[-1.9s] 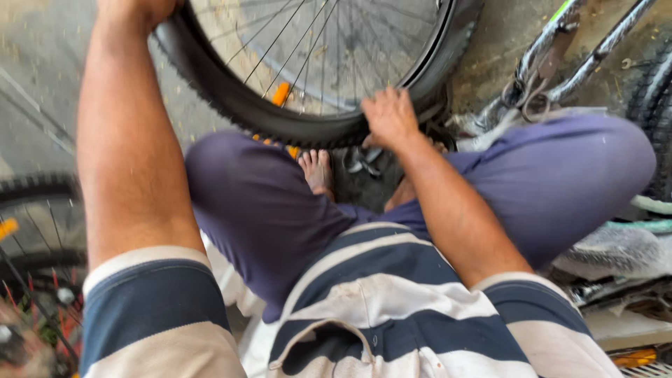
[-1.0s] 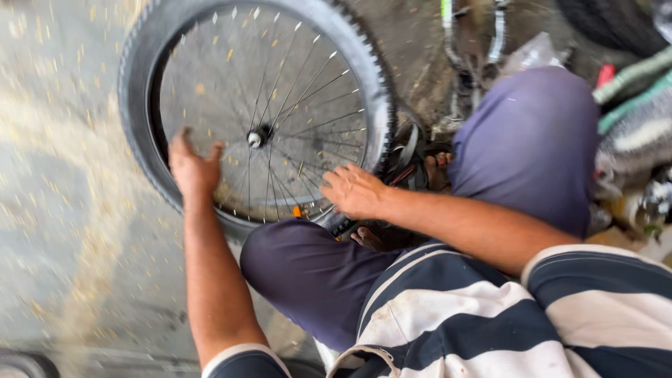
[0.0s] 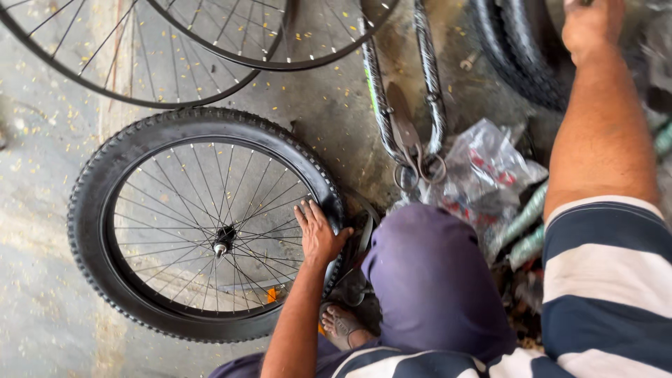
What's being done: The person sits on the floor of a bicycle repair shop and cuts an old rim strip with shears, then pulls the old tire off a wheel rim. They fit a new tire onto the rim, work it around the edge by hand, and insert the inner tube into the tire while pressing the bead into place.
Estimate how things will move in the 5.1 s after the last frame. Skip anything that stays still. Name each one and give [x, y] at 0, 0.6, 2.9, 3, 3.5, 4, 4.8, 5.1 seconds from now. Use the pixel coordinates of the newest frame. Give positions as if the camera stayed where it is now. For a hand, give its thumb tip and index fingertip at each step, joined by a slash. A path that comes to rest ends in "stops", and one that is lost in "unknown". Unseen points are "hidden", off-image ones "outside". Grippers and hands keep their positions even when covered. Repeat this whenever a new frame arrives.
bicycle wheel with fat black knobby tire: [218, 233] [219, 236] outside stops
black inner tube with yellow lettering: hidden hidden [309, 282] [308, 309] [259, 299] [266, 347] outside [238, 263]
small white plastic wrapper: hidden [612, 12] hidden [297, 301] [301, 253] [341, 291] [392, 139] [334, 257]
left hand: [352, 230]/[309, 200] [347, 229]/[312, 203] [269, 287]/[276, 264] [273, 293]/[278, 270] [233, 332]/[230, 312] [236, 376]/[225, 359] outside [242, 300]/[250, 278]

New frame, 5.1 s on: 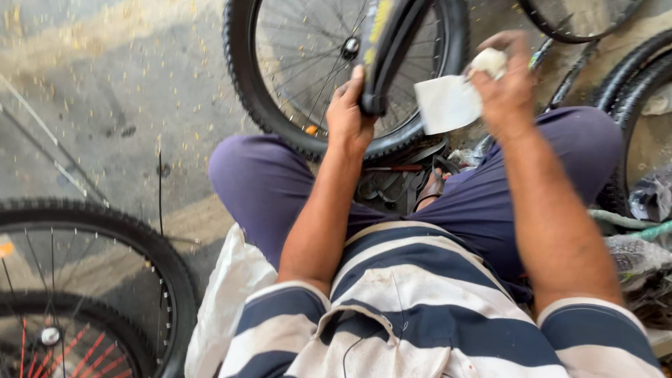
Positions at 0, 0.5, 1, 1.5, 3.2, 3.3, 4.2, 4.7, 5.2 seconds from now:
black inner tube with yellow lettering: [391, 42] [400, 70] [396, 84] [398, 91] hidden hidden [338, 137] stops
small white plastic wrapper: [458, 94] [417, 123] [423, 155] [440, 175] hidden hidden hidden hidden hidden
white woven sack: hidden hidden hidden hidden outside outside outside outside [235, 353]
left hand: [357, 68]/[360, 72] [402, 96]/[390, 79] [399, 89]/[396, 90] [385, 86]/[392, 92] [236, 327]/[236, 318] [262, 339]/[263, 329] outside [320, 332]/[319, 315] [287, 308]/[293, 298]
right hand: [479, 71]/[489, 55] [421, 114]/[412, 95] [418, 157]/[424, 139] [444, 171]/[444, 155] [412, 116]/[409, 112] unknown

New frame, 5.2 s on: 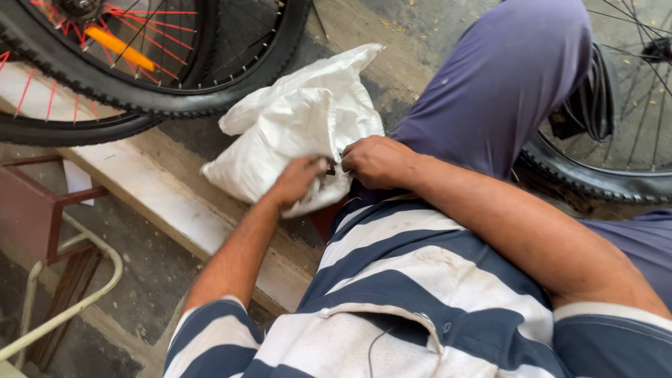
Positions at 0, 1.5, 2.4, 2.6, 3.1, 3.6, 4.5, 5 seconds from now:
black inner tube with yellow lettering: [588, 100] [640, 54] outside outside outside outside outside outside
white woven sack: [281, 152] [272, 155] [286, 125] stops
left hand: [331, 170]/[339, 169] [300, 155]/[290, 140] [613, 132]/outside [637, 138]/[663, 113] outside/[637, 126] unknown
right hand: [357, 176]/[350, 174] [592, 64]/[621, 51] outside outside outside outside outside [666, 153]/[655, 151]

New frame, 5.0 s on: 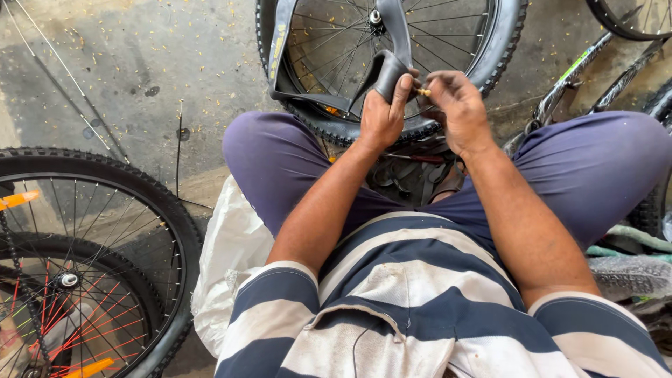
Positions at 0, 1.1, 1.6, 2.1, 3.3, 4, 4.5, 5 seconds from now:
black inner tube with yellow lettering: [383, 65] [380, 16] [389, 67] [392, 76] [396, 81] [401, 83] [406, 82] [401, 67]
left hand: [409, 78]/[416, 74] [421, 82]/[412, 84] [420, 94]/[405, 95] [421, 97]/[407, 95] [423, 98]/[410, 95] [429, 98]/[418, 95] [435, 99]/[421, 99] [427, 79]/[424, 84]
right hand: [433, 89]/[429, 91] [426, 84]/[423, 85] [420, 90]/[422, 99] [425, 93]/[420, 102] [426, 99]/[423, 104] [429, 108]/[432, 104] [437, 105]/[433, 107] unknown

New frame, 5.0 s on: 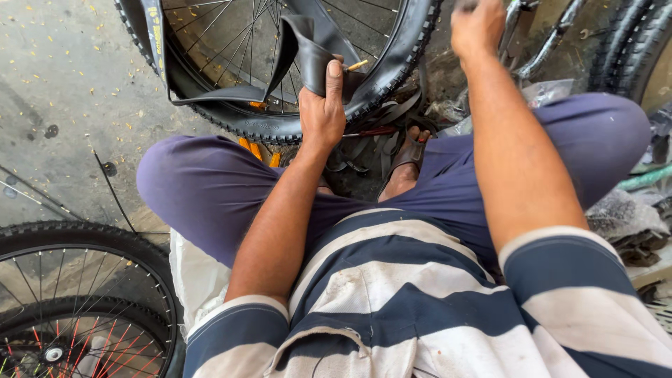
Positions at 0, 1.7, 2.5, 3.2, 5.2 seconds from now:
black inner tube with yellow lettering: [302, 53] [337, 56] [368, 69] [355, 59] [342, 81]
left hand: [335, 64]/[340, 61] [271, 70]/[260, 76] unknown

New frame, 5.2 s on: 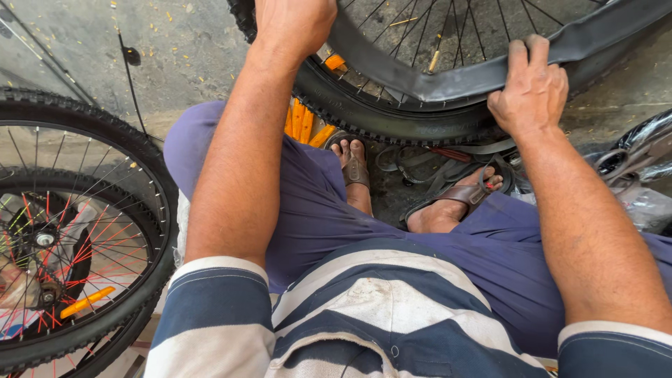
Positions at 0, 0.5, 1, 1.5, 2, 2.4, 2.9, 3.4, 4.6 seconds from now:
bicycle wheel with fat black knobby tire: [441, 37] [442, 39] [437, 48] [422, 61] [423, 70] [425, 71] [428, 80] [431, 81] [391, 51]
black inner tube with yellow lettering: [441, 84] [408, 89] [406, 111] [499, 95] [495, 102] [503, 98] [504, 109] [506, 105] [485, 105]
right hand: [498, 86]/[515, 40] [435, 97]/[427, 72] [421, 121]/[409, 106] [416, 172]/[420, 125] [417, 165]/[415, 140] [425, 166]/[429, 151] [438, 165]/[437, 158] [435, 156]/[436, 152] unknown

